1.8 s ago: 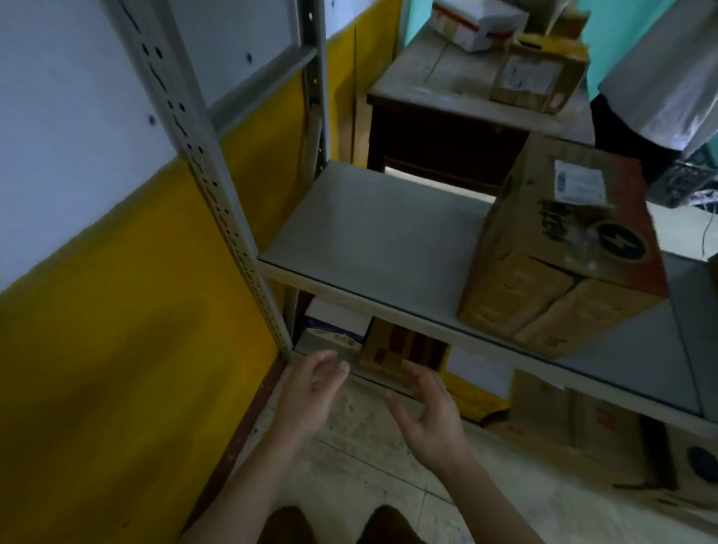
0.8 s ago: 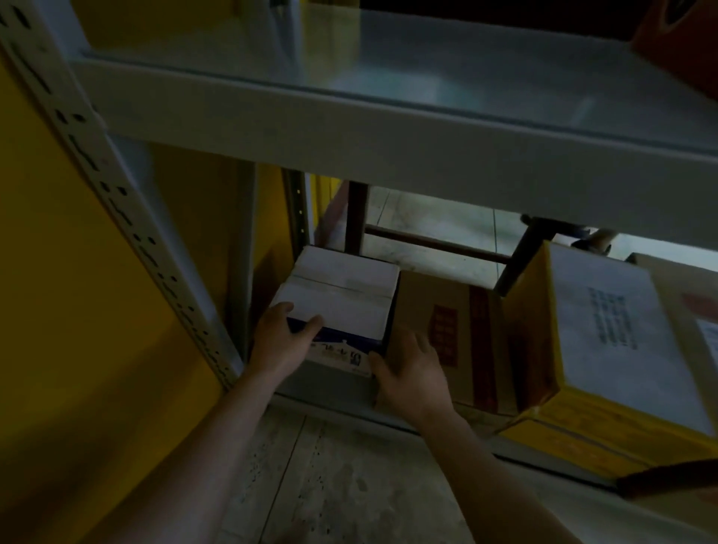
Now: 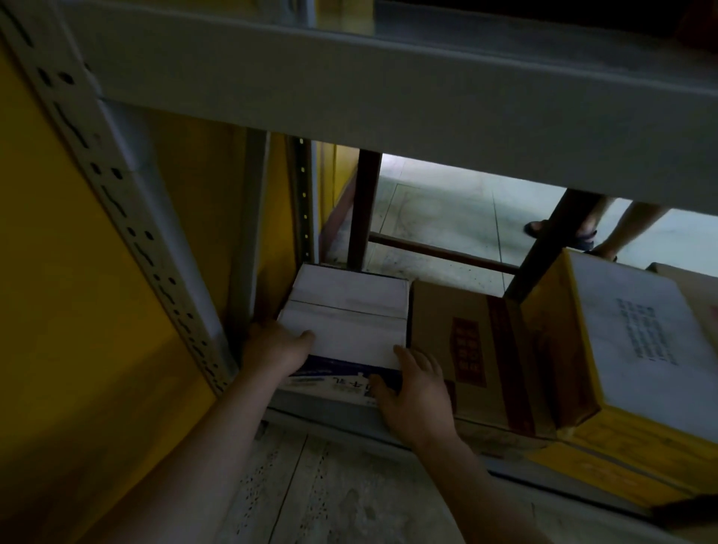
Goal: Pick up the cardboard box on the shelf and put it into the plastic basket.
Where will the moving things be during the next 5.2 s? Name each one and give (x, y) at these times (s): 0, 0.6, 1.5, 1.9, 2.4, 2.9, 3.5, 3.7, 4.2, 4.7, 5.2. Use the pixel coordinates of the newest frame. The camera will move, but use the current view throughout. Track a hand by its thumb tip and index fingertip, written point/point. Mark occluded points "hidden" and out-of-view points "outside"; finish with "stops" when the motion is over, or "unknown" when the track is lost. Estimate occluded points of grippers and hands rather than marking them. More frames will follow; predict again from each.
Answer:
white and blue carton: (344, 329) (345, 322) (333, 328) (348, 330) (358, 318) (347, 317) (310, 327) (312, 332) (329, 349) (324, 334) (346, 286)
left hand: (312, 327)/(286, 326) (275, 300)/(286, 290) (311, 306)/(296, 304) (323, 306)/(323, 305) (348, 306)/(324, 303) (322, 319)/(299, 325) (302, 337)/(275, 353) (299, 334)/(274, 336) (298, 362)/(284, 338) (302, 343)/(286, 327) (294, 257)/(284, 275)
right hand: (373, 372)/(396, 344) (366, 373)/(389, 342) (355, 325)/(366, 307) (381, 328)/(390, 301) (385, 312)/(389, 309) (360, 320)/(390, 295) (371, 299)/(366, 292) (365, 319)/(366, 308) (376, 380)/(380, 371) (370, 354)/(380, 327) (413, 294)/(428, 269)

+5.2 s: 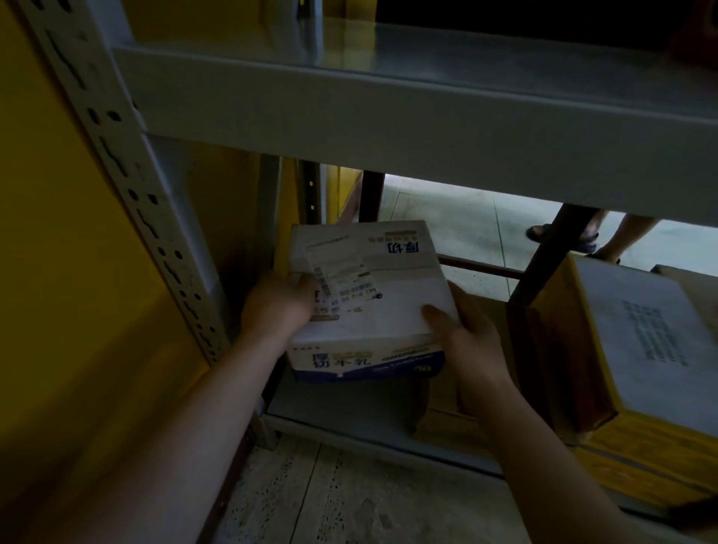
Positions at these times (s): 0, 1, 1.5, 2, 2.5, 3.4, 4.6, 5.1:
white and blue carton: (366, 296) (432, 331) (409, 341) (443, 339) (440, 341) (426, 323) (422, 341) (357, 299)
left hand: (310, 268)/(302, 286) (400, 288)/(386, 246) (386, 300)/(376, 296) (398, 305)/(381, 288) (400, 302)/(388, 285) (385, 309)/(351, 269) (369, 383)/(330, 257) (333, 312)/(308, 242)
right hand: (428, 302)/(440, 278) (481, 311)/(548, 309) (459, 305)/(477, 302) (475, 299)/(471, 290) (493, 318)/(552, 309) (471, 343)/(498, 287) (458, 396)/(534, 287) (385, 347)/(419, 265)

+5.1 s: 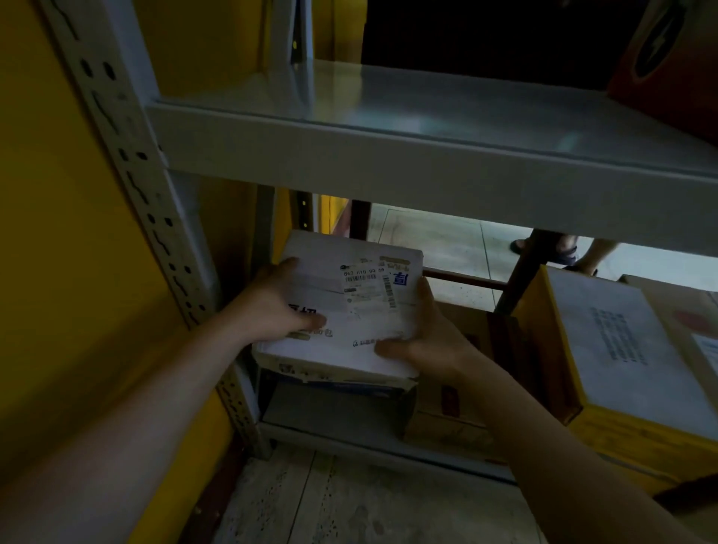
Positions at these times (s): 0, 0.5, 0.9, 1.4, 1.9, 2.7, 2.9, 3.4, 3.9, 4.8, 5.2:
white and blue carton: (346, 307) (347, 343) (339, 348) (347, 345) (356, 336) stops
small brown box with red stripe: (466, 387) (466, 387) (466, 387) (466, 387) (466, 387) (469, 368) (464, 358) (466, 355) (482, 356) (445, 348) (453, 349)
left hand: (324, 321)/(301, 258) (330, 348)/(321, 315) (326, 347)/(313, 315) (363, 320)/(354, 299) (465, 364)/(441, 325) (471, 394)/(431, 350) (483, 372)/(430, 345) (515, 347)/(463, 333) (479, 345)/(460, 325) (479, 347)/(433, 302) (467, 334)/(440, 306)
right hand: (371, 351)/(401, 277) (368, 369)/(403, 308) (361, 366)/(388, 312) (398, 332)/(418, 301) (475, 377)/(517, 346) (490, 380)/(521, 376) (502, 358)/(521, 343) (509, 358)/(520, 344) (490, 358)/(520, 342) (480, 382)/(469, 383) (486, 376)/(504, 364)

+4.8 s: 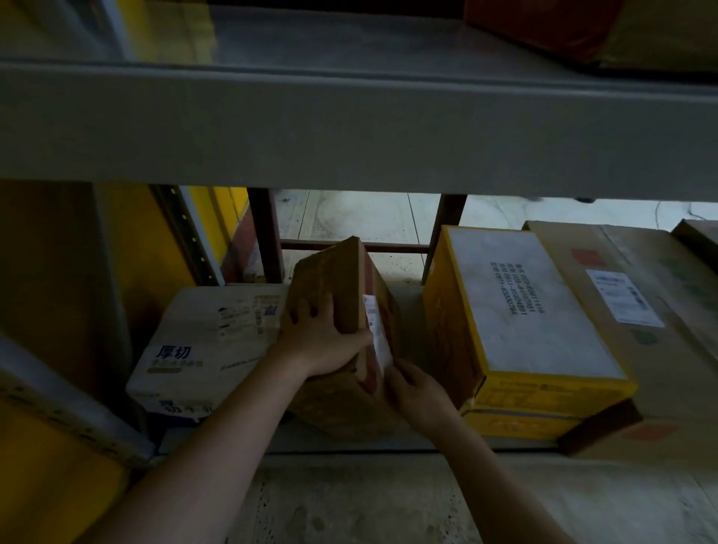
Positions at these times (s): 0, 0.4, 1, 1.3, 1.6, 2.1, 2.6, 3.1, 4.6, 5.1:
small brown box with red stripe: (342, 334) (346, 337) (376, 307) (378, 309) (378, 313) (378, 312) (370, 329) (365, 344) (443, 338) (443, 338)
yellow drink carton: (521, 323) (521, 323) (521, 323) (521, 323) (521, 323) (521, 323) (521, 323) (521, 323) (501, 325) (484, 332)
left hand: (374, 328)/(327, 285) (354, 318)/(332, 289) (335, 368)/(324, 285) (334, 377)/(325, 291) (330, 381)/(319, 294) (330, 380)/(317, 292) (348, 380)/(333, 300) (343, 383)/(328, 316) (508, 353)/(487, 312) (549, 351)/(468, 315)
right hand: (386, 362)/(379, 365) (382, 360)/(411, 337) (404, 378)/(459, 300) (412, 385)/(464, 302) (410, 394)/(461, 308) (411, 392)/(460, 307) (392, 375)/(428, 314) (382, 378)/(409, 329) (566, 350)/(585, 327) (583, 329)/(576, 325)

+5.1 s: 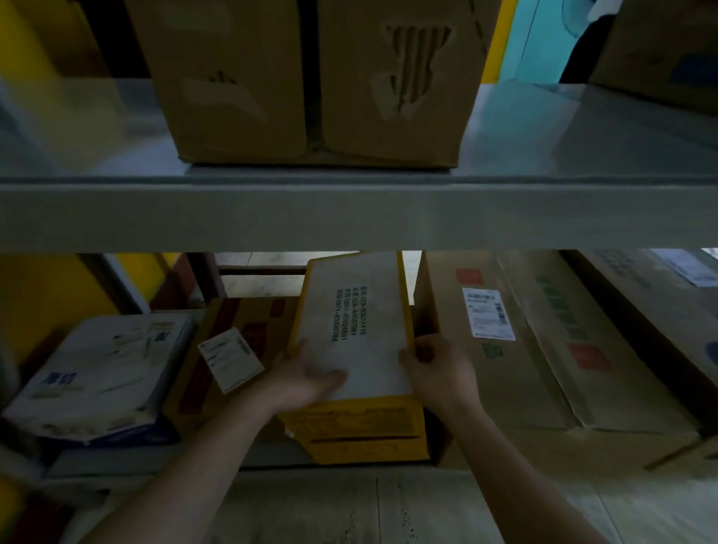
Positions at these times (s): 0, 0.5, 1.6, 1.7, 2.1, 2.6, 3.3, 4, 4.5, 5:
yellow drink carton: (357, 350) (325, 351) (335, 342) (340, 338) (342, 334) (339, 359) (331, 352) (348, 351) (347, 343) (358, 341)
left hand: (354, 367)/(322, 335) (389, 361)/(347, 318) (345, 306)/(329, 288) (334, 302)/(334, 293) (311, 312)/(306, 307) (316, 343)/(296, 334) (387, 340)/(349, 323) (349, 326)/(338, 312) (325, 316)/(319, 270) (336, 379)/(314, 288)
right hand: (403, 345)/(408, 342) (390, 352)/(377, 334) (389, 334)/(420, 332) (397, 324)/(437, 311) (394, 315)/(411, 292) (381, 355)/(394, 323) (377, 391)/(368, 346) (411, 360)/(428, 364) (389, 356)/(428, 313) (397, 386)/(439, 305)

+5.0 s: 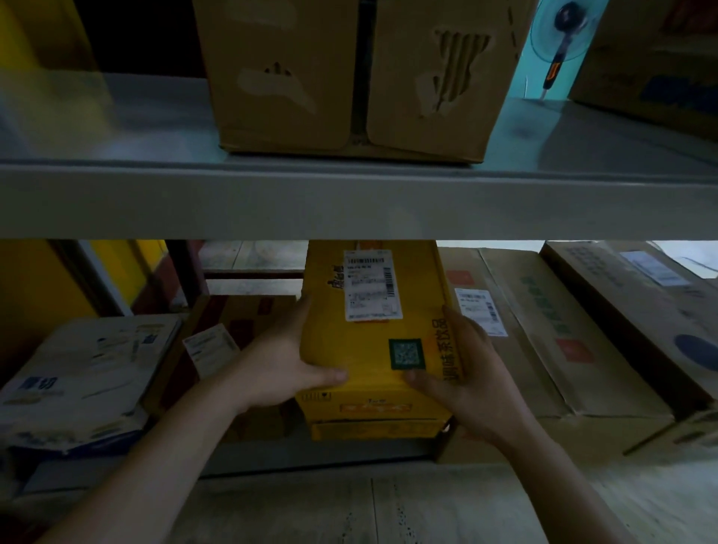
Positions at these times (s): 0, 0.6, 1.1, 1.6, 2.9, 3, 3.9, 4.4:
yellow drink carton: (376, 331) (376, 345) (376, 348) (374, 343) (353, 340) stops
left hand: (350, 371)/(327, 283) (339, 421)/(303, 327) (342, 431)/(304, 333) (342, 419)/(306, 327) (339, 365)/(315, 315) (341, 363)/(316, 313) (507, 356)/(469, 309) (505, 364)/(445, 325)
right hand: (412, 375)/(445, 299) (406, 448)/(451, 345) (408, 453)/(452, 354) (408, 439)/(445, 341) (374, 373)/(401, 321) (374, 372)/(397, 322) (598, 352)/(628, 332) (603, 353)/(613, 328)

